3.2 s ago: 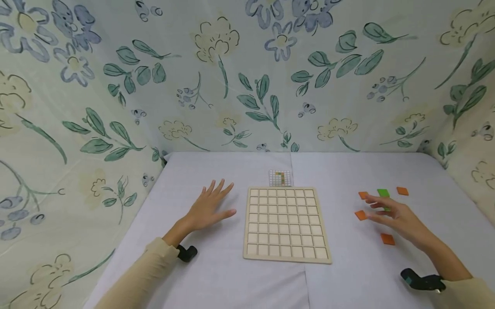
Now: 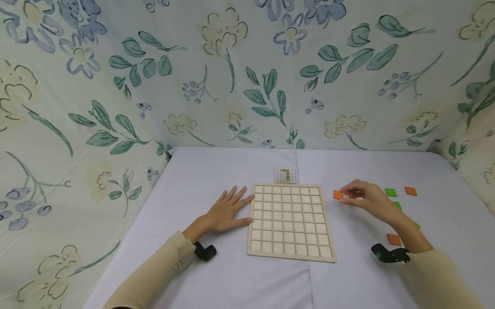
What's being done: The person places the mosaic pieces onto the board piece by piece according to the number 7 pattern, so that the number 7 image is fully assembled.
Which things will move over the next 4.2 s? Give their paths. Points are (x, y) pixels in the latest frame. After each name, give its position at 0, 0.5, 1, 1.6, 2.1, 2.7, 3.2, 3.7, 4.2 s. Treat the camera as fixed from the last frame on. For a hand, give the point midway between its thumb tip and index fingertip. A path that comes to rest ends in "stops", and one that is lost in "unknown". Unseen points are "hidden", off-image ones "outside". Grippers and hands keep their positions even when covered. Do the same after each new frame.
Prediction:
orange square mosaic tile: (338, 195) (310, 190) (291, 190) (278, 194) stops
right hand: (345, 198) (317, 193) (297, 193) (284, 197) (282, 199) (282, 199) (295, 192) (333, 185) (370, 191)

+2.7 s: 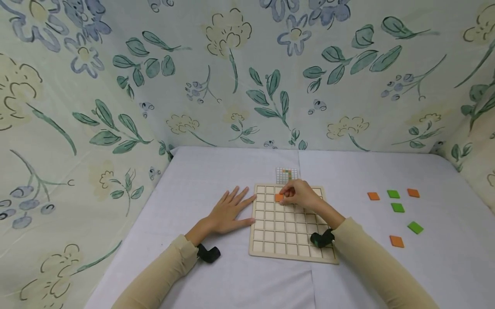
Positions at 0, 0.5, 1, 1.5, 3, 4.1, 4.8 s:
green square mosaic tile: (398, 208) (398, 208) (398, 208) hidden (398, 207) (376, 197) (347, 190)
right hand: (284, 200) (297, 193) (335, 186) (373, 192) (404, 209) (385, 200) (352, 193)

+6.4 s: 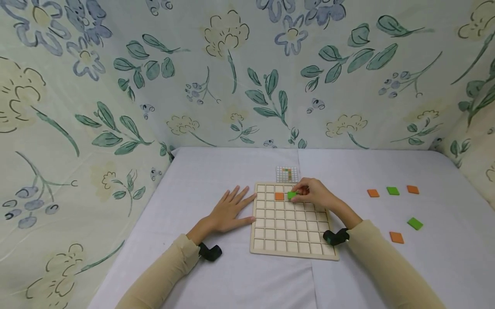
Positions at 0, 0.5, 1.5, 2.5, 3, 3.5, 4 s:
right hand: (297, 197) (295, 198) (296, 197) (352, 183) (372, 185) (378, 191) (378, 194)

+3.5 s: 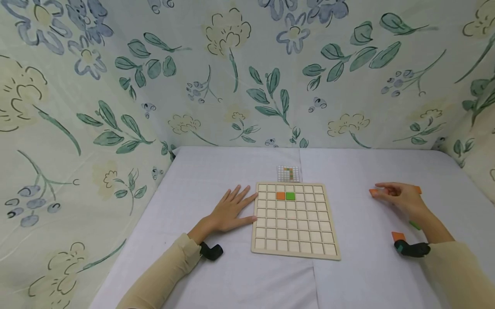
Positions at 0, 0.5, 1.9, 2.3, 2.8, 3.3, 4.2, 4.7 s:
orange square mosaic tile: (374, 192) (374, 193) (362, 185) (342, 183) (317, 187) (305, 189) (300, 194) (300, 196)
right hand: (380, 190) (380, 194) (369, 188) (347, 185) (321, 189) (309, 192) (304, 196) (304, 197)

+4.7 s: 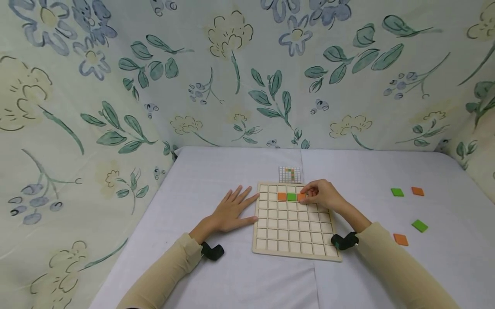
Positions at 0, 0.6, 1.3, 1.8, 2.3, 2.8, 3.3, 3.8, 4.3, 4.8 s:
green square mosaic tile: (420, 226) (420, 226) (420, 226) (420, 226) (420, 226) (421, 228) (420, 227) (421, 225) (408, 217) (382, 210)
right hand: (306, 199) (329, 197) (388, 205) (415, 217) (431, 225) (435, 229) (434, 230) (435, 228) (418, 218) (392, 212)

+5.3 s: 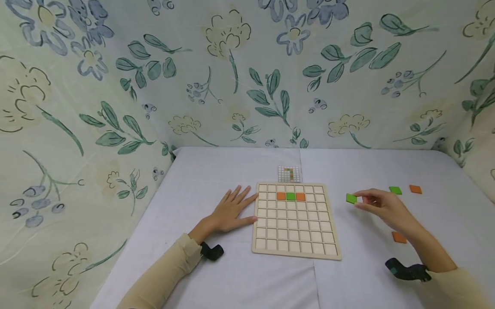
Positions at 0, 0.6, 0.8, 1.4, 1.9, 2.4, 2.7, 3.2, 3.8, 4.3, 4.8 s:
green square mosaic tile: (351, 198) (315, 199) (308, 200) (301, 204) stops
right hand: (359, 201) (323, 202) (316, 202) (308, 206) (308, 206) (309, 206) (313, 202) (345, 205) (391, 220) (407, 233) (407, 237)

